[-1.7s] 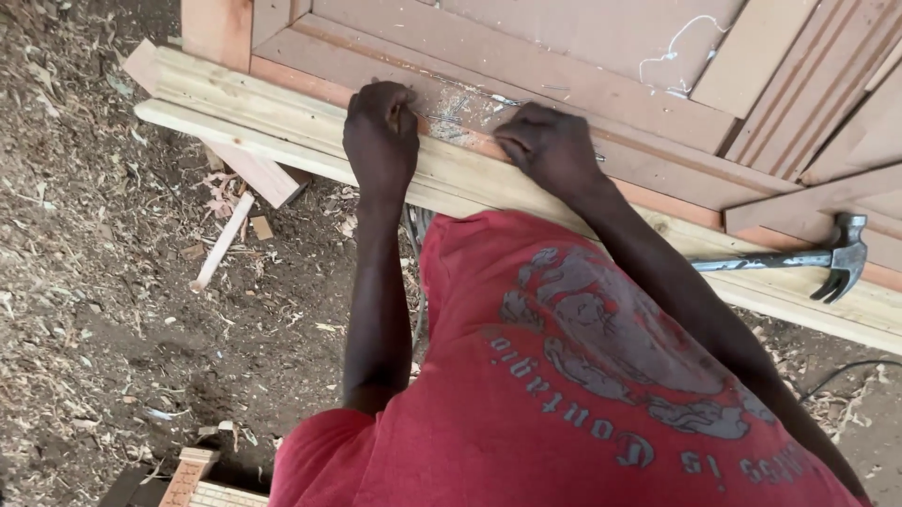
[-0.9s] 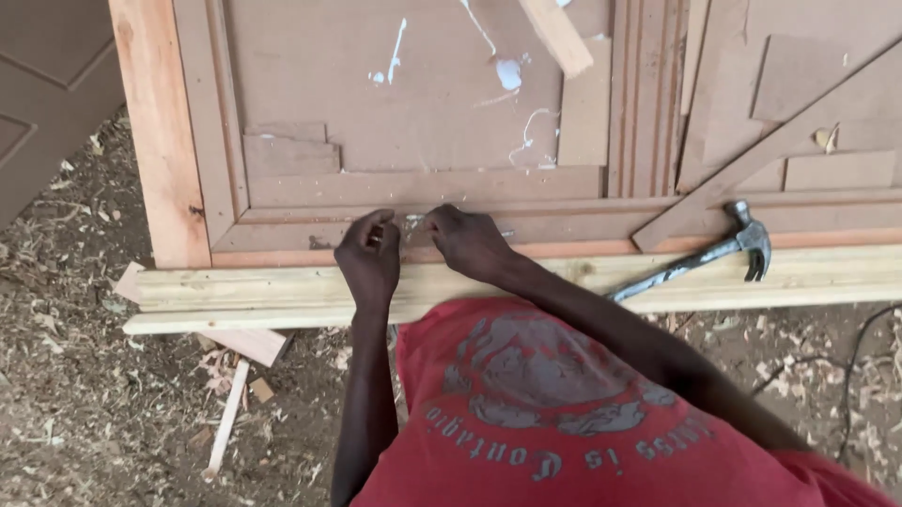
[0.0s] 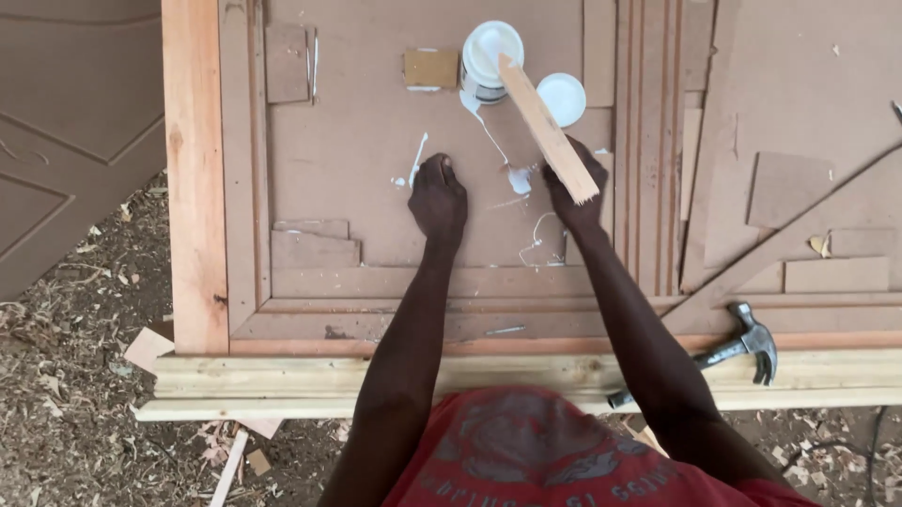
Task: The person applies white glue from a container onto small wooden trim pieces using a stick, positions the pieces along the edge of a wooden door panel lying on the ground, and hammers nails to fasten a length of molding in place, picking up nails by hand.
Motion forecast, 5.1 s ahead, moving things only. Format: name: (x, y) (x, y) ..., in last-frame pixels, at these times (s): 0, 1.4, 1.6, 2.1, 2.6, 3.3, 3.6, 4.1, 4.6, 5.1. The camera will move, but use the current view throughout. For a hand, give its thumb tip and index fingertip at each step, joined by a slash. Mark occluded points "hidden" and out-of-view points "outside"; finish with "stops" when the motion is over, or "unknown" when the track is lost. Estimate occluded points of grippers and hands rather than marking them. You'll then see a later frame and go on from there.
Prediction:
long flat brown trim piece: (599, 51) (601, 40) (605, 34) (617, 45) (612, 40) (690, 211) (664, 408) (610, 421) (585, 366) (640, 294)
left hand: (442, 162)/(444, 160) (444, 159)/(449, 158) (445, 160)/(449, 157) (446, 160)/(449, 156) (449, 159)/(451, 153) (450, 167)/(451, 159) (511, 225)/(519, 237) (538, 318)/(539, 323) (523, 309)/(525, 321) (553, 260)/(548, 274)
right hand: (546, 166)/(556, 133) (567, 81)/(603, 73) (597, 79)/(606, 77) (642, 68)/(642, 51) (633, 91)/(627, 78) (688, 241)/(695, 237) (611, 367)/(615, 355) (595, 392)/(605, 372) (666, 350)/(686, 327) outside

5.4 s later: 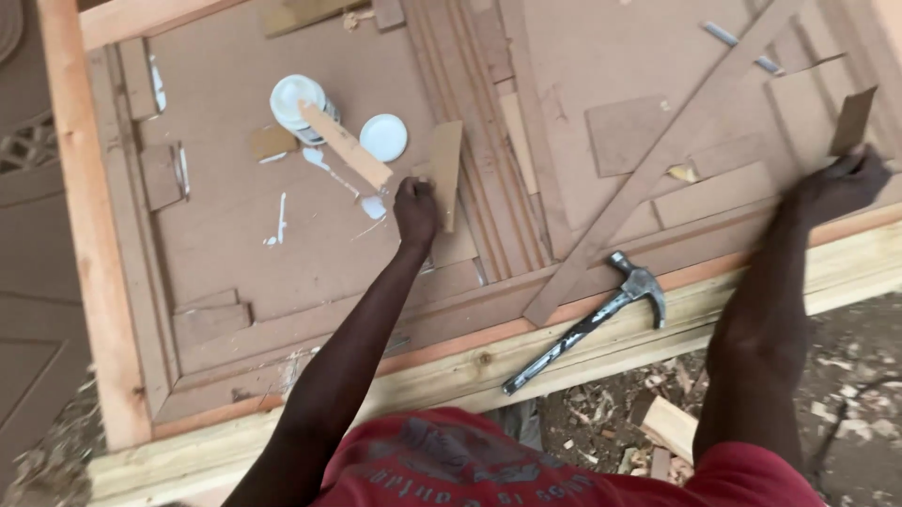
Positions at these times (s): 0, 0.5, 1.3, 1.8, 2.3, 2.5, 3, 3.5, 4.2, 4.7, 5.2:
wooden glue spreading stick: (345, 145) (345, 145) (345, 145) (355, 147) (337, 88) (353, 107) (358, 137) (350, 262) (339, 261) (345, 301) (346, 124)
long flat brown trim piece: (445, 173) (409, 291) (373, 300) (347, 281) (313, 296) (314, 296) (320, 266) (316, 274) (310, 271) (320, 270) (317, 275)
short flat brown trim piece: (853, 121) (475, 124) (408, 97) stops
bunch of small nails: hidden hidden hidden hidden hidden hidden (288, 348) (290, 351) (279, 359) (293, 355) (273, 372)
left hand: (421, 180)/(431, 189) (352, 298)/(368, 306) (310, 318)/(326, 324) (309, 303)/(313, 301) (231, 358)/(268, 330) (260, 345)/(267, 324) (247, 312)/(256, 294) (250, 323)/(256, 304) (226, 334)/(246, 299) (259, 327)/(264, 303) (254, 332)/(274, 309)
right hand: (868, 149)/(861, 144) (495, 136)/(503, 126) (413, 117)/(422, 116) (306, 168)/(338, 121) (312, 111)/(294, 99) (330, 135)/(319, 107) (364, 172)/(363, 140) (365, 283)/(346, 262) (354, 284)/(340, 275) (354, 316)/(337, 308) (353, 143)/(332, 119)

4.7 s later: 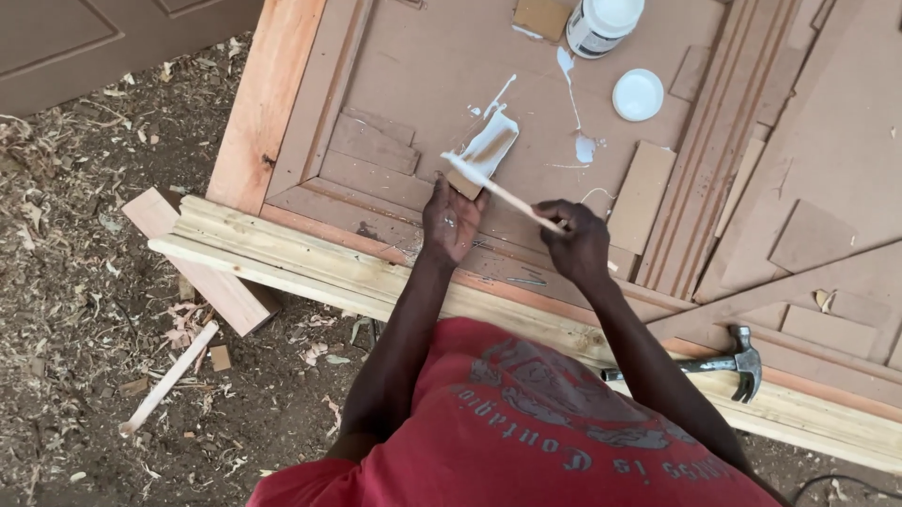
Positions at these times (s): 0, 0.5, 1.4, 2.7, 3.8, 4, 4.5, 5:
wooden glue spreading stick: (521, 206) (670, 56) (715, 143) (754, 83) (672, 48) (679, 41) (690, 64) (690, 64)
long flat brown trim piece: (482, 155) (488, 159) (484, 140) (486, 132) stops
short flat brown trim piece: (691, 73) (691, 73) (691, 73) outside (466, 168) (495, 191) (574, 179) (617, 194)
bunch of small nails: (450, 221) (440, 227) hidden hidden hidden hidden (525, 238) (560, 247)
left hand: (441, 176)/(453, 156) (455, 182)/(475, 172) (473, 164)/(442, 148) outside (469, 197)/(438, 142) (486, 217)/(474, 167) (541, 182)/(540, 194) (596, 201)/(607, 190)
right hand: (543, 229)/(538, 212) (689, 85)/(688, 48) (707, 161)/(726, 137) (733, 140)/(760, 114) (683, 86)/(681, 83) (679, 7)/outside (548, 230)/(609, 184) (590, 212)/(650, 178)

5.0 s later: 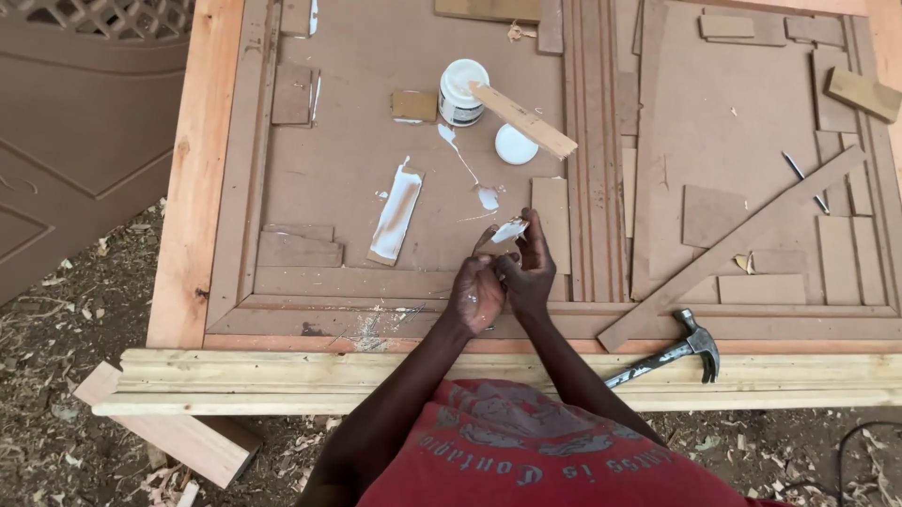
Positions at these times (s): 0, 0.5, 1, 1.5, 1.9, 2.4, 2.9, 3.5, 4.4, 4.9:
round white jar lid: (516, 144) (516, 144) (516, 144) (516, 144) (516, 144) (473, 179) (343, 201) stops
long flat brown trim piece: (396, 215) (396, 215) (396, 215) (396, 215) (395, 218) (354, 224) (355, 211) (507, 220) (546, 125) (550, 114)
short flat brown trim piece: (503, 237) (506, 232) (548, 106) (546, 114) (546, 114) (546, 114) (546, 114) (546, 114) hidden hidden
left hand: (488, 248)/(493, 236) (498, 267)/(493, 229) (375, 319)/(369, 289) (390, 304)/(371, 280) (402, 267)/(367, 250) (365, 274)/(334, 264) (385, 270)/(359, 264) (498, 271)/(481, 261) (487, 288)/(484, 272) (485, 289)/(485, 275)
right hand: (496, 257)/(534, 214) (497, 257)/(526, 208) (541, 125)/(547, 79) (544, 157)/(536, 146) (513, 164)/(528, 152) (461, 197)/(504, 165) (390, 239)/(385, 231) (500, 235)/(502, 237) (539, 152)/(559, 137) (543, 139)/(556, 119)

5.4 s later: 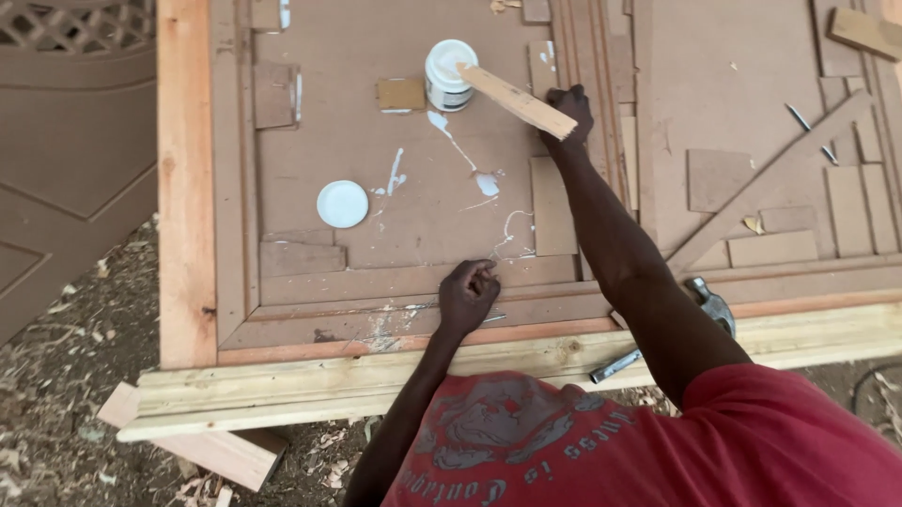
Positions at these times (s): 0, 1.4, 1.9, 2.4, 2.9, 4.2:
wooden glue spreading stick: (517, 101) (517, 101) (517, 90) (395, 38) hidden hidden
white glue jar: (450, 75) (450, 75) (453, 63) outside hidden hidden
left hand: (491, 281)/(493, 266) (431, 182)/(414, 166) (477, 86)/(418, 50) (361, 21)/(313, 12) (386, 235)/(384, 221) (489, 241)/(475, 244)
right hand: (549, 115)/(546, 110) (653, 336)/(686, 338) (655, 335)/(679, 342) (649, 325)/(676, 332) (649, 329)/(683, 349) (651, 338)/(675, 344)

